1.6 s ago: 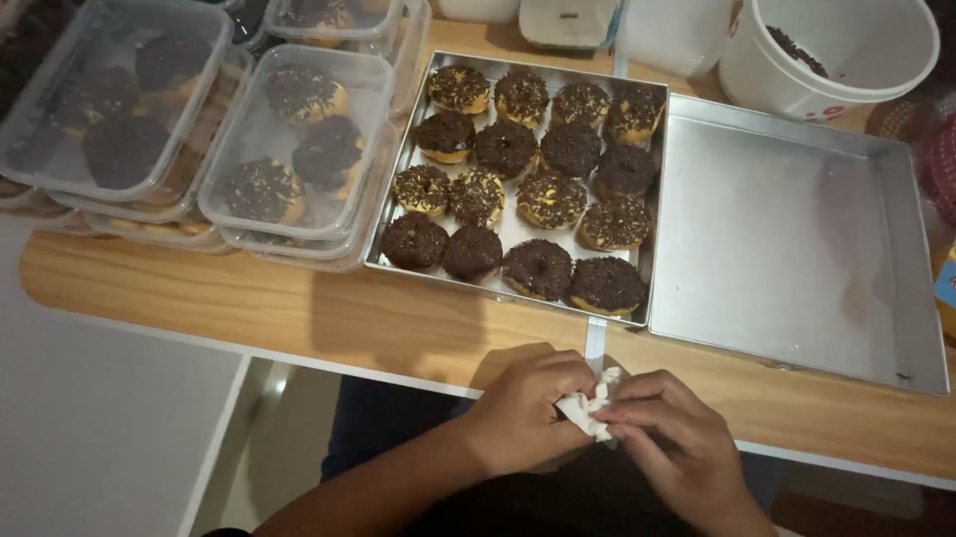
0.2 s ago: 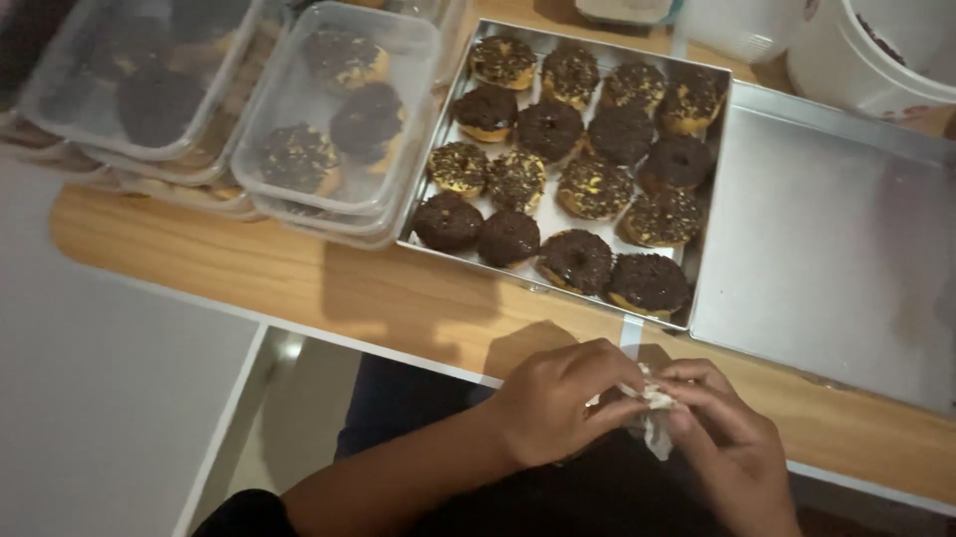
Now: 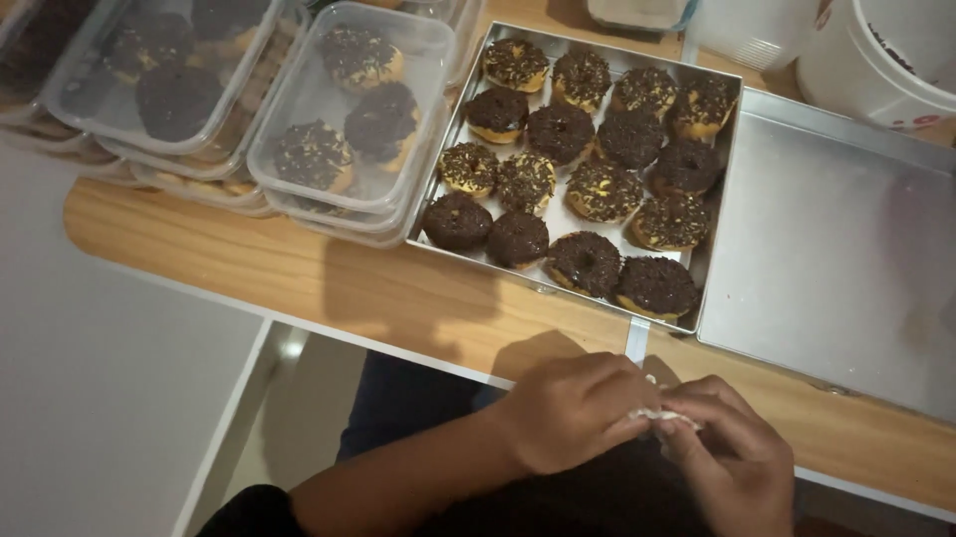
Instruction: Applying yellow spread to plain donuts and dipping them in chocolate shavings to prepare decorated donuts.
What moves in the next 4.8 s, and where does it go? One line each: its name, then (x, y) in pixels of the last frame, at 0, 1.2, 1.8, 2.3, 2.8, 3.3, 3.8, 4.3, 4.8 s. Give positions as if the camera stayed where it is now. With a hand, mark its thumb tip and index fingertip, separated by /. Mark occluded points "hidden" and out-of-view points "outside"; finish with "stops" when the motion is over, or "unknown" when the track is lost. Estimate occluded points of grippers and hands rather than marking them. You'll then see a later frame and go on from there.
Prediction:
crumpled stained white tissue: (657, 413) (658, 415) (654, 393) (652, 387) (645, 392) hidden hidden hidden hidden
clean white tissue sheet: hidden hidden hidden hidden (773, 186) (655, 415) (680, 470) (792, 423) (685, 389)
left hand: (653, 417)/(657, 400) (672, 411)/(674, 395) (635, 364)/(650, 371) (631, 361)/(646, 367) (626, 357)/(635, 364) (658, 434)/(682, 421) (689, 444)/(686, 445) (680, 418)/(716, 382) (676, 409)/(706, 359)
right hand: (659, 420)/(653, 407) (683, 421)/(672, 384) outside outside outside (669, 452)/(697, 400) (666, 476)/(701, 446) (749, 412)/(782, 389) (669, 416)/(665, 390)

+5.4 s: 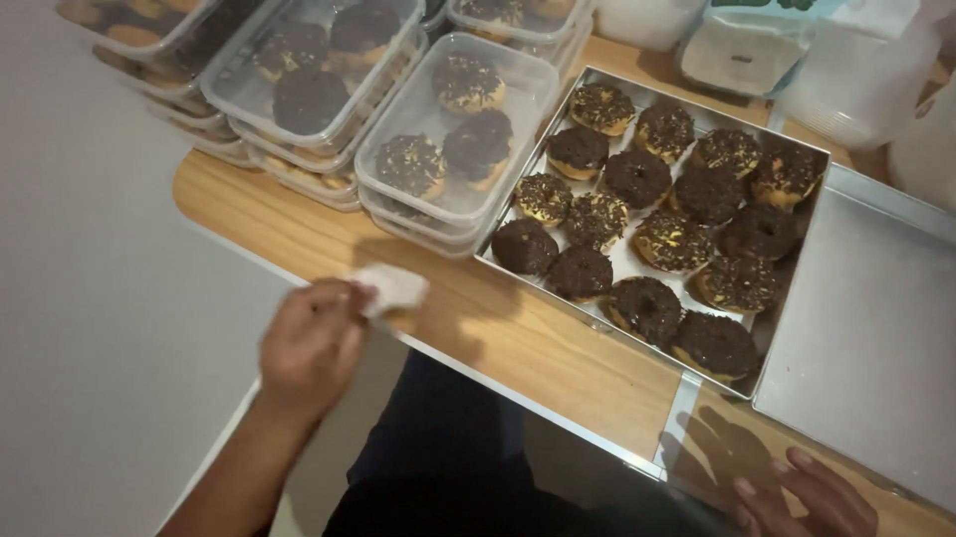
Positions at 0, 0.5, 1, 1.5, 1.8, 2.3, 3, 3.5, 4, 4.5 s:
clean white tissue sheet: (388, 289) (348, 225) (354, 246) (354, 231) (366, 235) (370, 232) (367, 238) (361, 248) stops
left hand: (358, 315)/(366, 293) (361, 253)/(376, 236) (424, 332)/(424, 301) (365, 280)/(376, 249) (384, 280)/(390, 246) (390, 277)/(389, 227) (372, 276)/(365, 260) (588, 377)/(586, 307) (607, 384)/(605, 299) (604, 383)/(603, 299)
right hand: (740, 498)/(737, 475) (727, 483)/(724, 472) (740, 500)/(738, 470) (747, 492)/(735, 462) (743, 491)/(726, 460) (729, 489)/(719, 461) (732, 494)/(709, 468) outside outside outside

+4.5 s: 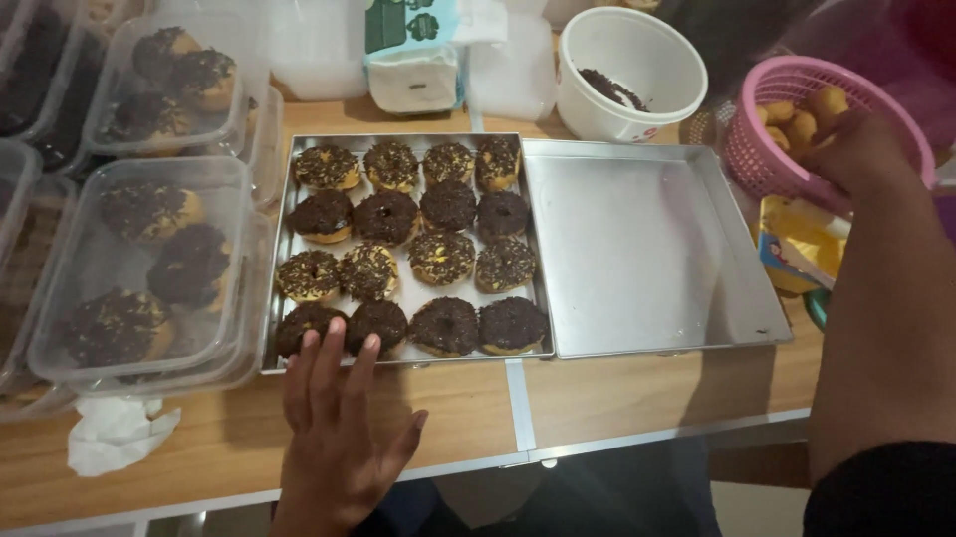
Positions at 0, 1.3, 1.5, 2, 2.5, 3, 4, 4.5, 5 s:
plain golden donut: hidden (674, 384) (673, 393) (648, 393) (644, 412) (641, 392) (648, 393) (650, 400) (653, 400)
white plastic spreader: (804, 264) (804, 264) (804, 264) (804, 264) (804, 264) (804, 264) (820, 270) (852, 259) (843, 274)
left hand: (426, 411)/(374, 346) (688, 424)/(703, 335) (684, 429)/(697, 347) (615, 352)/(683, 440) (616, 353)/(676, 432) (608, 347)/(677, 413) (646, 391)/(675, 421) stops
right hand: (796, 157)/(814, 140) (703, 356)/(689, 376) (710, 363)/(697, 387) (669, 424)/(677, 365) (671, 401)/(651, 383) (821, 352)/(817, 344) (822, 296)/(840, 275) (855, 278)/(855, 252) (851, 284)/(848, 262)

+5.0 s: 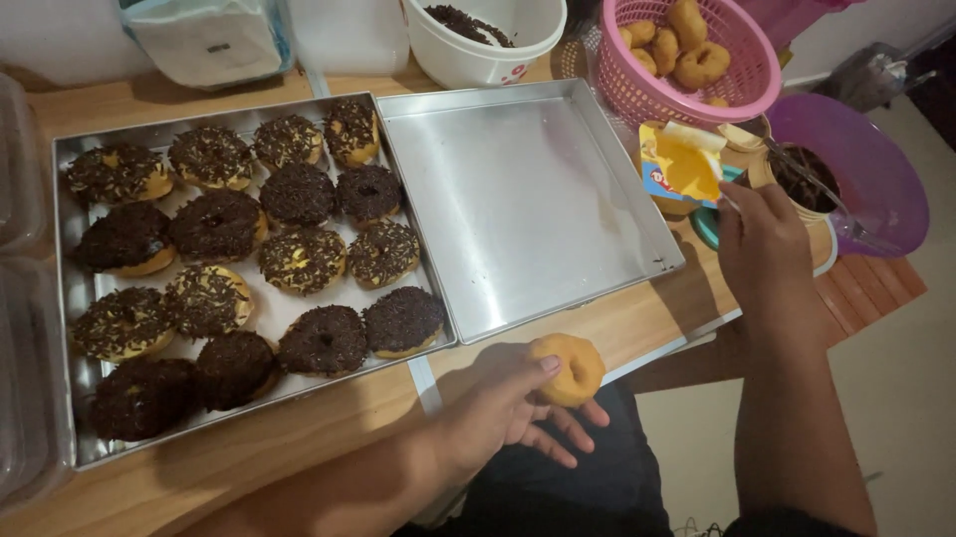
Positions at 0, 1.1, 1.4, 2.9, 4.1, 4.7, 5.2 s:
plain golden donut: (568, 370) (568, 371) (567, 369) (560, 378) (553, 351) (553, 349) (556, 358)
white plastic spreader: (721, 198) (700, 201) (703, 201) (729, 177) (664, 322) (589, 353) (594, 356)
left hand: (558, 357)/(594, 382) (556, 356)/(593, 387) (555, 355)/(594, 387) (537, 357)/(588, 394) (513, 332)/(575, 338) (515, 324)/(566, 317) (573, 404)/(564, 324)
right hand: (729, 204)/(724, 183) (708, 205)/(696, 192) (713, 206)/(707, 193) (732, 183)/(721, 181) (702, 362)/(706, 371) (636, 386)/(627, 358) (650, 390)/(632, 360)

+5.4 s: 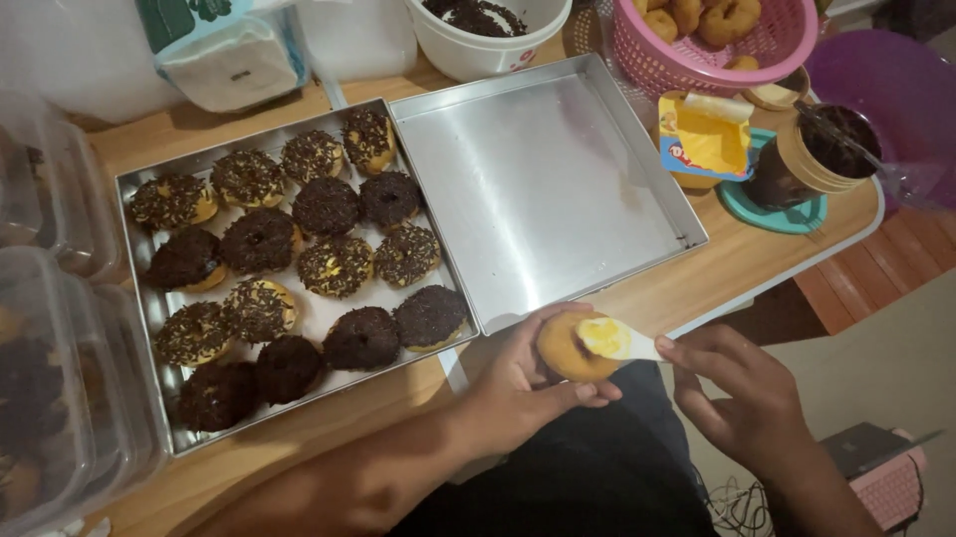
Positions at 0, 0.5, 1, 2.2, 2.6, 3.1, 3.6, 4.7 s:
plain golden donut: (578, 346) (572, 330) (578, 324) (588, 332) (591, 338) (591, 340) (589, 336) (588, 326)
white plastic spreader: (621, 342) (694, 331) (680, 358) (639, 339) (625, 343) (637, 343) (646, 363) (744, 146)
left hand: (596, 391)/(587, 313) (595, 370)/(576, 295) (586, 363)/(564, 278) (594, 373)/(572, 307) (593, 378)/(575, 313) (589, 377)/(579, 313) (584, 365)/(582, 309) (569, 337)/(583, 302)
right hand: (678, 368)/(664, 343) (737, 367)/(724, 343) (706, 395)/(700, 349) (698, 389)/(675, 353) (679, 391)/(660, 350) (690, 389)/(670, 354) (711, 388)/(684, 355) (812, 202)/(778, 158)

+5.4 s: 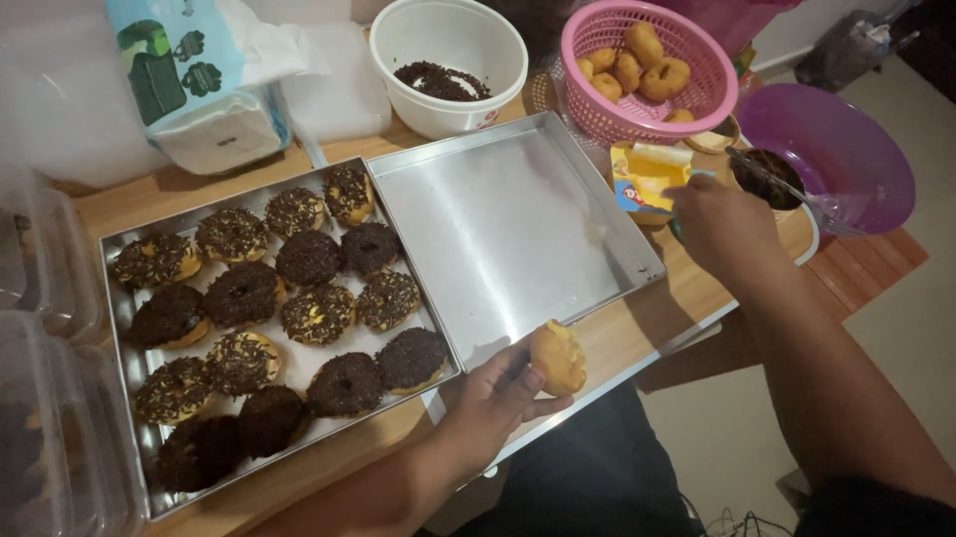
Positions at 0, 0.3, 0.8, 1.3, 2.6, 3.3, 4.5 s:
plain golden donut: (557, 358) (559, 359) (558, 359) (555, 355) (574, 405) (562, 354) (563, 360)
white plastic spreader: (666, 198) (673, 185) (690, 191) (683, 230) (613, 367) (598, 344) (636, 334)
left hand: (540, 367)/(553, 336) (544, 370)/(555, 336) (543, 369)/(553, 332) (525, 359)/(553, 339) (533, 395)/(593, 371) (555, 385)/(549, 322) (542, 379)/(554, 332)
right hand: (703, 219)/(673, 195) (708, 204)/(679, 183) (718, 205)/(707, 196) (724, 252)/(720, 244) (633, 367)/(622, 348) (638, 348)/(618, 352) (674, 360)/(667, 353)

